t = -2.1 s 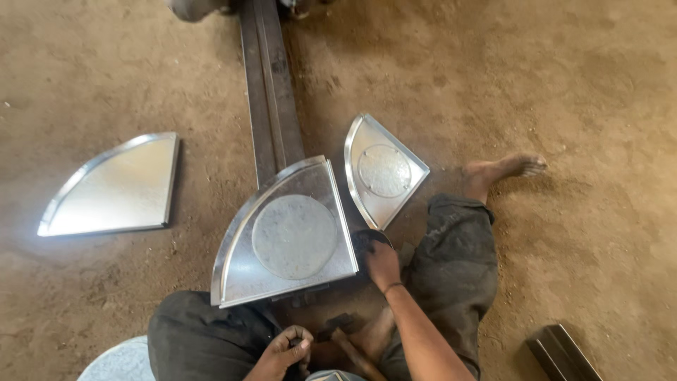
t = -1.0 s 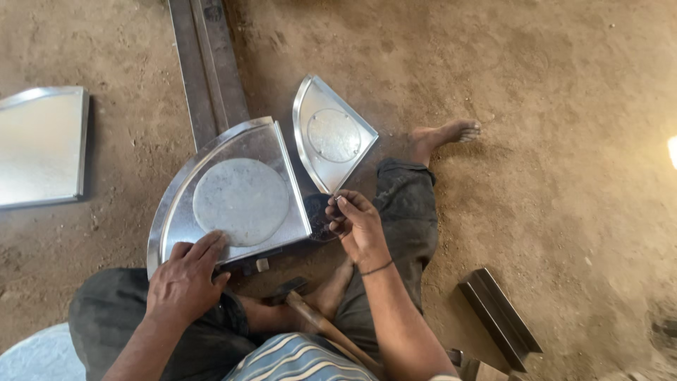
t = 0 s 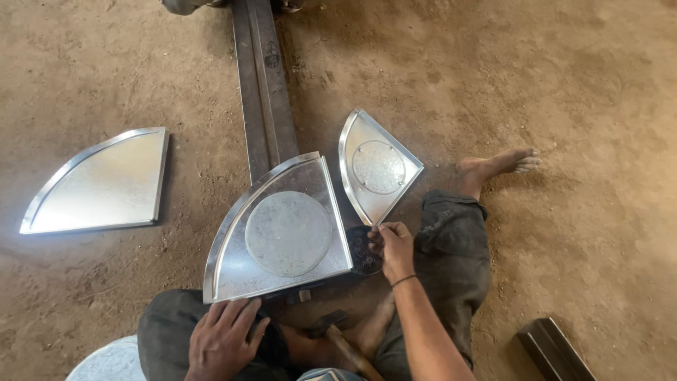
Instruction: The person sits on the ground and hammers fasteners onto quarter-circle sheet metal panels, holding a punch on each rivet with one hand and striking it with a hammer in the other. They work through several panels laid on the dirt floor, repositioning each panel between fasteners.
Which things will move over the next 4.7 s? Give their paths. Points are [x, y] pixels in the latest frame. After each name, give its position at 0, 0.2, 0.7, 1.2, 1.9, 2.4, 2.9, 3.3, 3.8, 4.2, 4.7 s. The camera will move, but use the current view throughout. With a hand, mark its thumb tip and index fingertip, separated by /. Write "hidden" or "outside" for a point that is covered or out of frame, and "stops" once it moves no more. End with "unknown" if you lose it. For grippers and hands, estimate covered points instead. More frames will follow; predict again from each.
quarter-circle metal panel with round disc: [281, 234] [281, 234] [279, 233] [277, 209] [278, 219] stops
wooden-handled hammer: [348, 348] [348, 348] [348, 348] [348, 348] [348, 348] [348, 348] [356, 331] [322, 284] [323, 278] [320, 273] [365, 300]
small dark metal punch: hidden hidden hidden hidden hidden hidden hidden hidden hidden [214, 333] [263, 298]
left hand: [264, 321]/[256, 300] [263, 311]/[267, 270] [257, 290]/[270, 267] [255, 261]/[272, 241] [259, 276]/[279, 253] [257, 280]/[276, 255] [261, 277]/[277, 257] [263, 277]/[278, 257] [260, 281]/[276, 260] [207, 304]/[204, 297] [257, 292]/[270, 278]
right hand: [379, 225]/[378, 226] [374, 256]/[373, 251] [349, 294]/[346, 289] [307, 266]/[310, 261] [322, 258]/[323, 260] [321, 294]/[333, 305] [356, 348]/[354, 342] [322, 297]/[329, 293] [323, 294]/[336, 289] [322, 291]/[336, 294] [356, 328]/[357, 320]

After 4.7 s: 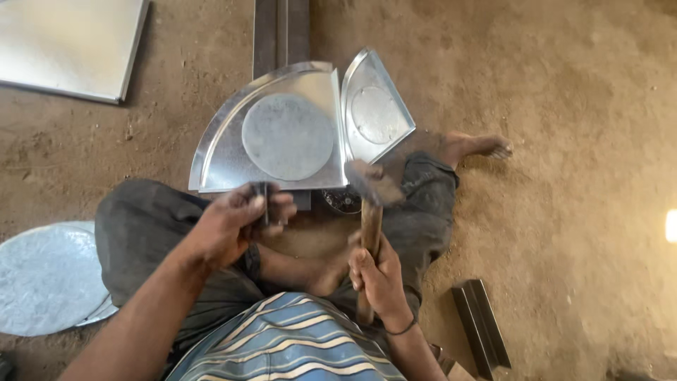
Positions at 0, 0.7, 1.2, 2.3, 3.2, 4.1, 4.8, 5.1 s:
wooden-handled hammer: [370, 225] [518, 273] [523, 175] [558, 258] [343, 178] [321, 208] [393, 193] [349, 194]
small dark metal punch: [262, 205] [292, 165] [293, 166] [274, 159] stops
left hand: [259, 198]/[271, 188] [297, 178]/[299, 164] [301, 177]/[300, 161] [273, 168]/[281, 154] [277, 166]/[280, 150] [274, 163]/[278, 149] [277, 167]/[279, 152] [279, 166]/[282, 153]
right hand: [358, 248]/[355, 243] outside/[649, 298] [498, 229]/[468, 239] [512, 265]/[468, 251] [362, 218]/[349, 235] [339, 220]/[329, 243] [353, 224]/[350, 231] [343, 231]/[343, 244]

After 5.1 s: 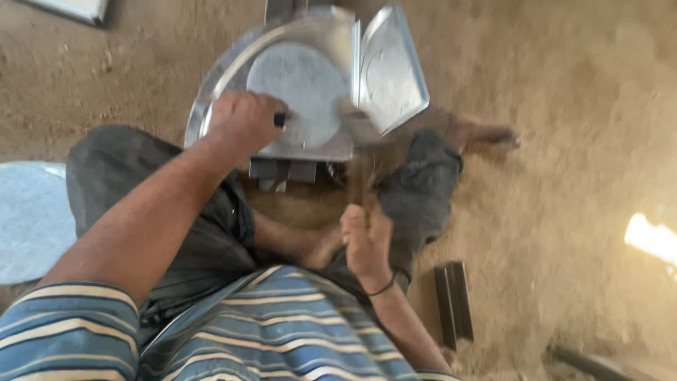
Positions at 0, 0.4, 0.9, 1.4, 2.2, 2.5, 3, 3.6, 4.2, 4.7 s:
wooden-handled hammer: [360, 173] [387, 169] [396, 173] [325, 184] [340, 183] [372, 205] [352, 202] [372, 195] [447, 204] [477, 224]
small dark metal punch: [280, 120] [279, 120] [277, 119] [279, 120] [274, 116] [301, 119] [303, 134] [299, 119] [302, 140] [288, 79]
left hand: [282, 128]/[286, 113] [282, 129]/[283, 111] [280, 127]/[283, 110] [276, 127]/[279, 116] [279, 126]/[278, 107] [307, 134]/[308, 122] [310, 146]/[312, 130] [312, 136]/[315, 123] [315, 152]/[315, 137] [302, 85]/[295, 78]
right hand: [346, 210]/[343, 222] [365, 208]/[348, 218] [366, 197]/[361, 204] [331, 210]/[337, 222] [341, 212]/[339, 228] [363, 238]/[356, 244] [354, 228]/[350, 239] [371, 229]/[362, 248] [413, 252]/[392, 243] [423, 268]/[398, 243]

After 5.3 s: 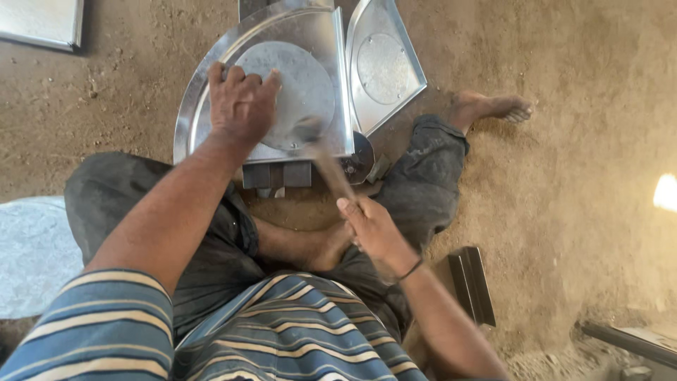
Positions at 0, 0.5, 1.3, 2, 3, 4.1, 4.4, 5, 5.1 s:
wooden-handled hammer: [332, 175] [345, 180] [325, 177] [324, 243] [340, 249] stops
small dark metal punch: hidden hidden hidden [232, 113] [287, 176] [220, 131] [237, 137] [243, 142] [245, 143]
left hand: [266, 95]/[275, 77] [269, 93]/[277, 77] [263, 88]/[275, 75] [250, 105]/[243, 107] [302, 163]/[293, 160] [237, 119]/[223, 119] [251, 126]/[225, 106] [254, 130]/[224, 107] [256, 133]/[228, 112]
right hand: [348, 207]/[347, 219] [342, 211]/[338, 220] [335, 202]/[337, 214] [339, 262]/[344, 259] [350, 147]/[351, 155] [362, 166]/[351, 167] [324, 122]/[325, 133] [328, 126]/[331, 134] [329, 127]/[332, 135]

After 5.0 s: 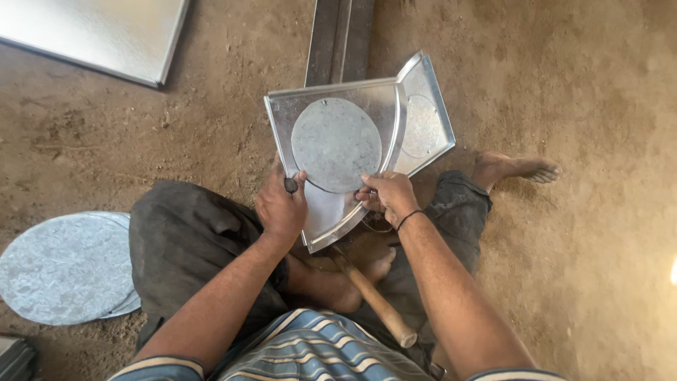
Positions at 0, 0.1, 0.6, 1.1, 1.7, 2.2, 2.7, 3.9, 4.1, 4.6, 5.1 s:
quarter-circle metal panel with round disc: [334, 150] [335, 151] [334, 152] [339, 151] [339, 150] [338, 145] [342, 148] [344, 152] [352, 155] [370, 142] [340, 157]
wooden-handled hammer: [368, 292] [368, 292] [368, 292] [342, 281] [413, 197] [393, 140] [409, 202] [401, 320] stops
small dark metal punch: [290, 185] [291, 186] [294, 187] [287, 156] hidden hidden hidden hidden hidden hidden hidden
left hand: [302, 176]/[279, 152] [303, 178]/[280, 157] [304, 179]/[283, 157] [300, 150]/[288, 128] [341, 184]/[343, 166] [340, 183]/[344, 166] [339, 181]/[344, 168] [290, 217]/[317, 186] [297, 226]/[325, 185] [333, 200]/[340, 169] [300, 228]/[320, 191]
right hand: [365, 177]/[367, 184] [366, 178]/[368, 185] [364, 178]/[366, 190] [345, 297]/[356, 291] [402, 217]/[386, 228] [389, 159]/[380, 175] [391, 227]/[386, 243] [363, 271]/[356, 271] [361, 256]/[354, 252] [332, 192]/[340, 187] [361, 206]/[352, 203]

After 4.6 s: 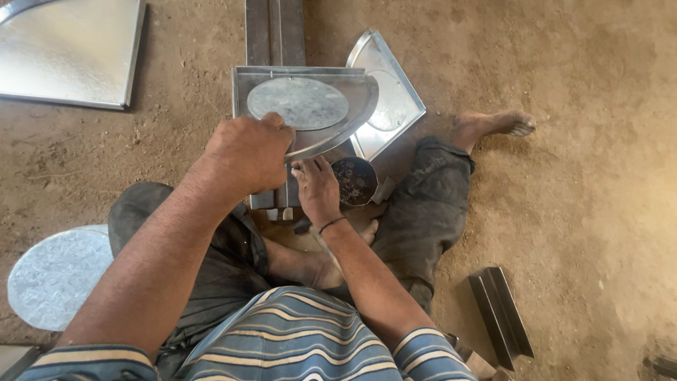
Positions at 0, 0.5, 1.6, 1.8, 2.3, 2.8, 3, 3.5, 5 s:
quarter-circle metal panel with round disc: [297, 107] [287, 133] stops
wooden-handled hammer: [324, 249] [324, 249] [335, 217] [330, 199] [305, 191] [316, 203] [341, 221] [340, 237] [336, 227]
small dark metal punch: hidden hidden hidden hidden hidden hidden [192, 213] [288, 156] [283, 142]
left hand: [274, 168]/[280, 140] [261, 206]/[274, 169] [261, 206]/[275, 172] [262, 208]/[275, 175] [266, 203]/[277, 175] [272, 212]/[265, 175] [189, 181]/[201, 179] [297, 170]/[297, 158] [293, 154]/[292, 138]
right hand: [292, 171]/[298, 164] [324, 180]/[317, 179] [356, 256]/[347, 256] [342, 231]/[337, 228] [324, 226]/[324, 238] [332, 226]/[336, 238] [347, 249]/[349, 254] [348, 262]/[353, 266] [350, 262]/[356, 268]

